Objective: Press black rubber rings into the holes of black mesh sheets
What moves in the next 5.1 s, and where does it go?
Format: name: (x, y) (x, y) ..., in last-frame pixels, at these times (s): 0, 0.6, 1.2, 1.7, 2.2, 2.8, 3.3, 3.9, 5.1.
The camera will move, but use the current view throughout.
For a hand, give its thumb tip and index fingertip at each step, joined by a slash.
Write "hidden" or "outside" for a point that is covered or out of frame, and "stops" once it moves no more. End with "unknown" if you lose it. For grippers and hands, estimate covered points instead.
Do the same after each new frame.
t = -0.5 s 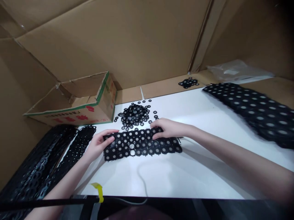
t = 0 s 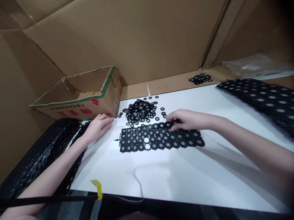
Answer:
black rubber ring mesh sheet: (161, 136) (163, 137) (161, 138) (158, 143) (139, 149) (137, 153) (139, 154) stops
white pen-shaped tool: hidden (108, 122) (104, 118) (136, 136) (125, 129) (110, 120) (139, 129) (144, 134) (142, 141)
left hand: (113, 125)/(115, 121) (111, 125)/(108, 125) (113, 121)/(117, 128) (143, 144)/(134, 139) unknown
right hand: (171, 129)/(177, 125) (149, 133)/(154, 128) (148, 136)/(150, 130) (167, 139)/(166, 126) (163, 126)/(162, 124) (161, 130)/(162, 128) (163, 129)/(165, 128) (164, 129)/(165, 129) (170, 133)/(173, 132)

